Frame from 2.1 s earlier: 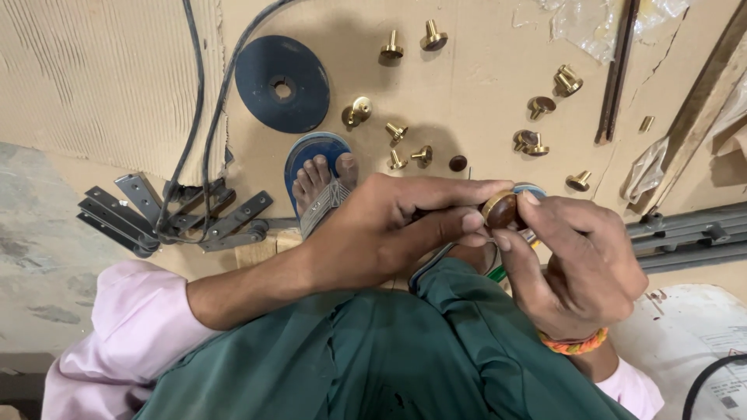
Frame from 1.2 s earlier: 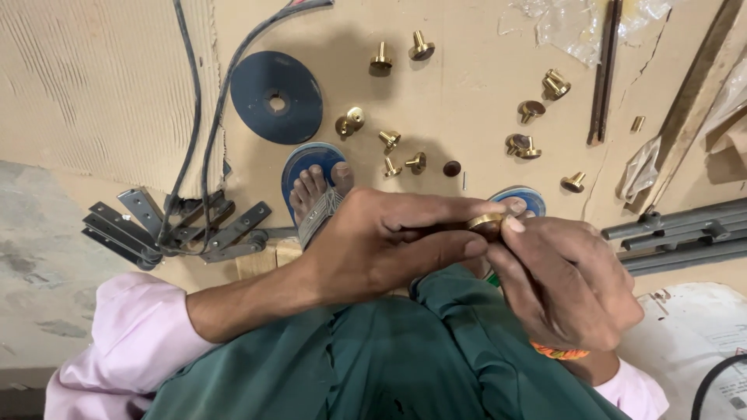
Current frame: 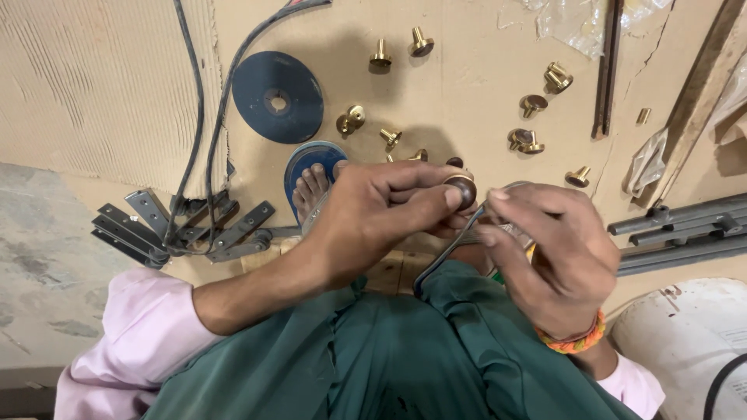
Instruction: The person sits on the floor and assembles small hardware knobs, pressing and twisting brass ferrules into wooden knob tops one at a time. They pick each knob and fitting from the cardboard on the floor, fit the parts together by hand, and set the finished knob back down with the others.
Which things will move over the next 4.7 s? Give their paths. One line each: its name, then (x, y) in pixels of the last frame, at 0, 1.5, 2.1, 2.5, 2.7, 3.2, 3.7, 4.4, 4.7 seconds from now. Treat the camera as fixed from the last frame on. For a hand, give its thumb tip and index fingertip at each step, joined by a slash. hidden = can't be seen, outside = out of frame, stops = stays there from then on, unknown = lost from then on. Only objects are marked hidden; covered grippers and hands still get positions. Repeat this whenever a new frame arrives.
brass knob with stem: (460, 188) (473, 199) (462, 194) (460, 196) (448, 198) (384, 135) (337, 87) (338, 75) (338, 75)
round dark wooden cap: (462, 194) (478, 206) (467, 202) (460, 201) (455, 208) (455, 202) (467, 185) (459, 185) (462, 180)
brass knob with stem: (391, 138) (391, 138) (391, 138) (391, 138) (391, 138) (391, 138) (391, 138) (428, 162) (456, 175)
left hand: (445, 198)/(463, 184) (446, 222)/(477, 181) (454, 213)/(469, 189) (445, 194)/(464, 192) (440, 204)/(454, 197) (377, 146)/(379, 143) (338, 87)/(334, 70) (419, 162)/(430, 151) (435, 180)/(454, 161)
right hand: (485, 218)/(503, 192) (473, 217)/(506, 192) (467, 216)/(496, 188) (476, 223)/(496, 185) (460, 225)/(473, 186) (448, 208)/(459, 191) (465, 190)/(472, 178) (468, 193)/(473, 169) (471, 190)/(477, 165)

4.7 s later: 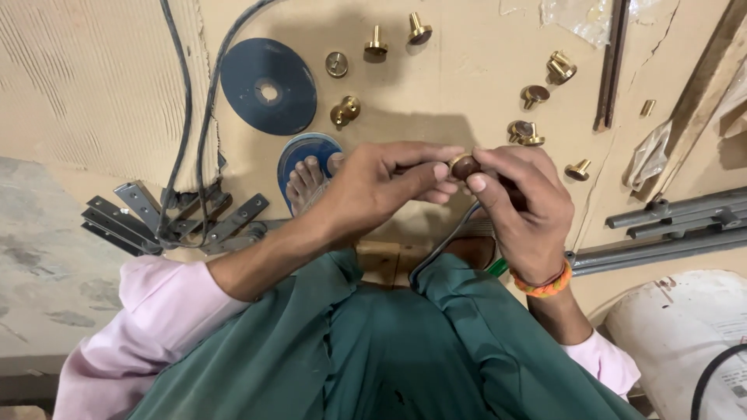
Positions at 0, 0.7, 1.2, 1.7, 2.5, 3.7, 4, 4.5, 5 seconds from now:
round dark wooden cap: (466, 169) (485, 195) (486, 199) (494, 210) (503, 219) (486, 213) (500, 217) (507, 220) (512, 211)
brass knob with stem: (460, 165) (481, 188) (479, 193) (490, 202) (501, 210) (486, 204) (501, 210) (502, 215) (504, 206)
left hand: (438, 170)/(458, 150) (456, 202)/(479, 175) (458, 194)/(484, 184) (461, 203)/(493, 188) (467, 230)/(497, 197) (466, 220)/(486, 193) (482, 226)/(504, 189) (472, 241)/(499, 189) (467, 222)/(503, 189)
right hand: (475, 180)/(481, 154) (480, 202)/(505, 177) (483, 213)/(508, 178) (496, 231)/(520, 190) (513, 230)/(547, 199) (502, 234)/(520, 198) (509, 227)/(527, 204) (539, 217)/(552, 216) (545, 206)/(546, 197)

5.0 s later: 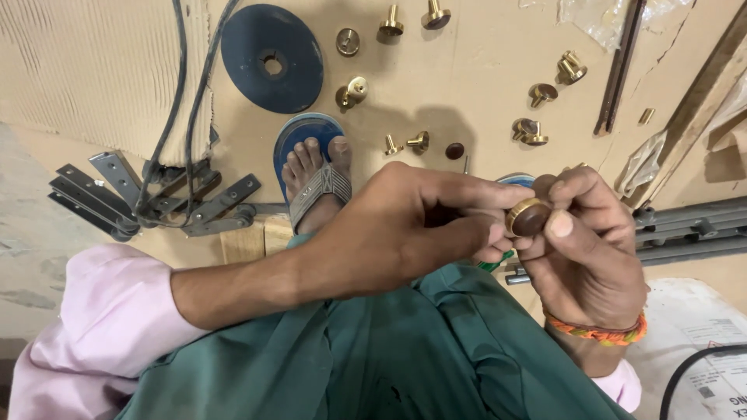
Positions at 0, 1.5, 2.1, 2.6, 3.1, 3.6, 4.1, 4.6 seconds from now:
round dark wooden cap: (531, 220) (529, 221) (517, 225) (517, 225) (518, 219) (517, 215) (516, 209) (524, 221)
brass knob with stem: (525, 216) (524, 218) (512, 219) (511, 217) (513, 211) (512, 207) (512, 200) (520, 213)
left hand: (489, 229)/(529, 198) (492, 224)/(530, 190) (480, 226)/(517, 198) (479, 227)/(516, 196) (482, 226)/(516, 190) (480, 221)/(512, 186) (482, 220)/(516, 181) (484, 226)/(521, 195)
right hand: (562, 218)/(563, 209) (522, 235)/(561, 202) (522, 241)/(541, 204) (528, 236)/(547, 204) (526, 228)/(546, 196) (525, 224)/(549, 189) (516, 222)/(553, 185) (525, 234)/(612, 184)

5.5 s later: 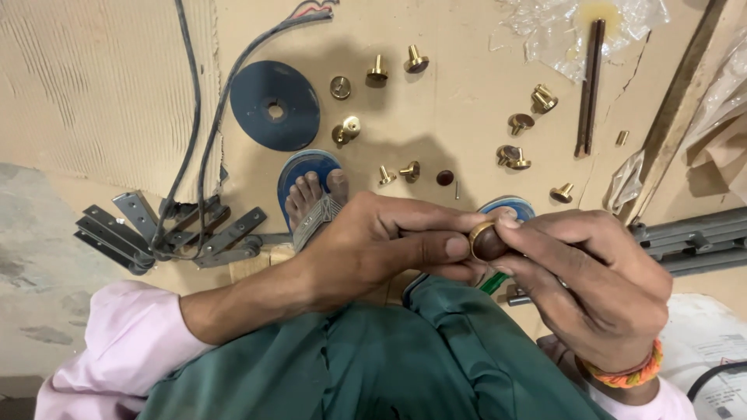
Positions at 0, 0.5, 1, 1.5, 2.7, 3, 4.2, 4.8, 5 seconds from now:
left hand: (453, 242)/(487, 220) (453, 248)/(485, 216) (451, 245)/(484, 211) (452, 247)/(481, 209) (449, 237)/(485, 219) (452, 250)/(487, 227) (456, 259)/(486, 229) stops
right hand: (502, 253)/(518, 216) (500, 249)/(520, 217) (500, 245)/(521, 216) (492, 244)/(519, 223) (502, 264)/(516, 225) (496, 269)/(520, 237) (492, 259)/(515, 234) stops

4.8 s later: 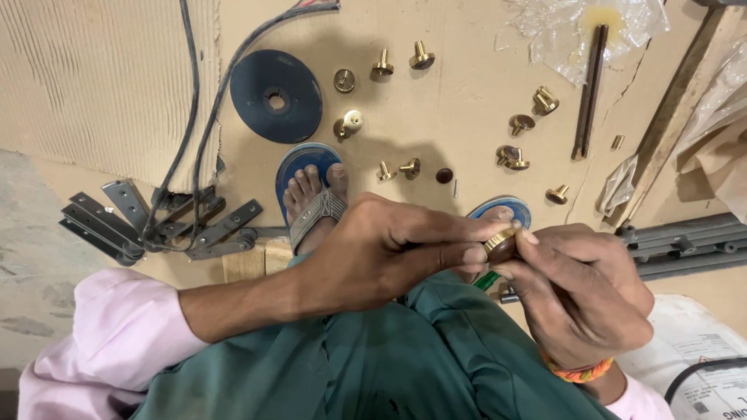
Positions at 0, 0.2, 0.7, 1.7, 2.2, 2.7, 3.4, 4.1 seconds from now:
round dark wooden cap: (503, 250) (505, 251) (506, 248) (491, 224) (496, 227) (497, 231) (500, 245) (510, 235)
brass knob with stem: (498, 243) (501, 244) (502, 241) (492, 221) (497, 222) (498, 225) (497, 238) (506, 230)
left hand: (465, 257)/(498, 221) (467, 257)/(496, 223) (468, 255)/(497, 221) (471, 226)/(499, 216) (469, 232)/(495, 209) (471, 235)/(499, 212) (471, 257)/(503, 217) (476, 252)/(506, 209)
right hand: (503, 251)/(528, 233) (501, 253)/(530, 236) (501, 251)/(533, 236) (491, 251)/(525, 217) (511, 246)/(523, 222) (502, 257)/(527, 221) (494, 248)/(528, 227) (501, 242)/(534, 228)

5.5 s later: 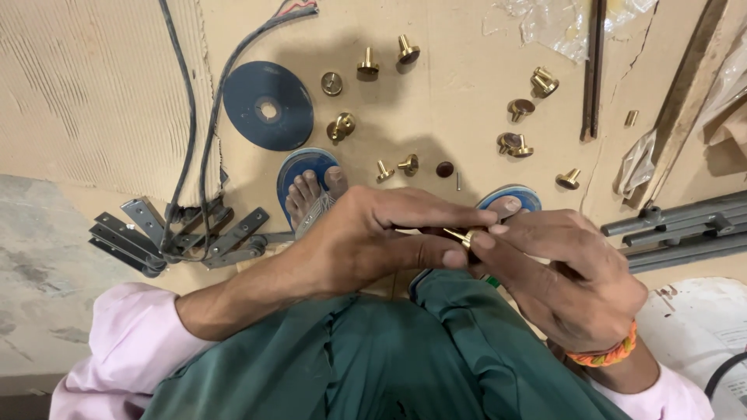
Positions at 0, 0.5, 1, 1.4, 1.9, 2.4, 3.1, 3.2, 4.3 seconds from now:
round dark wooden cap: (475, 246) (477, 239) (480, 234) (477, 237) (475, 228) (480, 215) (481, 215) (477, 216) (481, 230)
brass knob with stem: (466, 239) (469, 236) (471, 231) (475, 230) (478, 221) (480, 212) (480, 213) (475, 214) (484, 224)
left hand: (449, 259)/(485, 217) (448, 256)/(475, 211) (450, 252)/(479, 208) (448, 248)/(484, 210) (459, 233)/(484, 199) (457, 218)/(479, 196) (466, 233)/(486, 195) (460, 238)/(483, 188) (467, 254)/(481, 201)
right hand: (477, 256)/(483, 238) (478, 242)/(492, 228) (479, 246)/(500, 225) (476, 246)/(521, 209) (496, 235)/(514, 206) (515, 224)/(504, 193) (509, 227)/(501, 203) (506, 232)/(501, 206) (487, 242)/(493, 217)

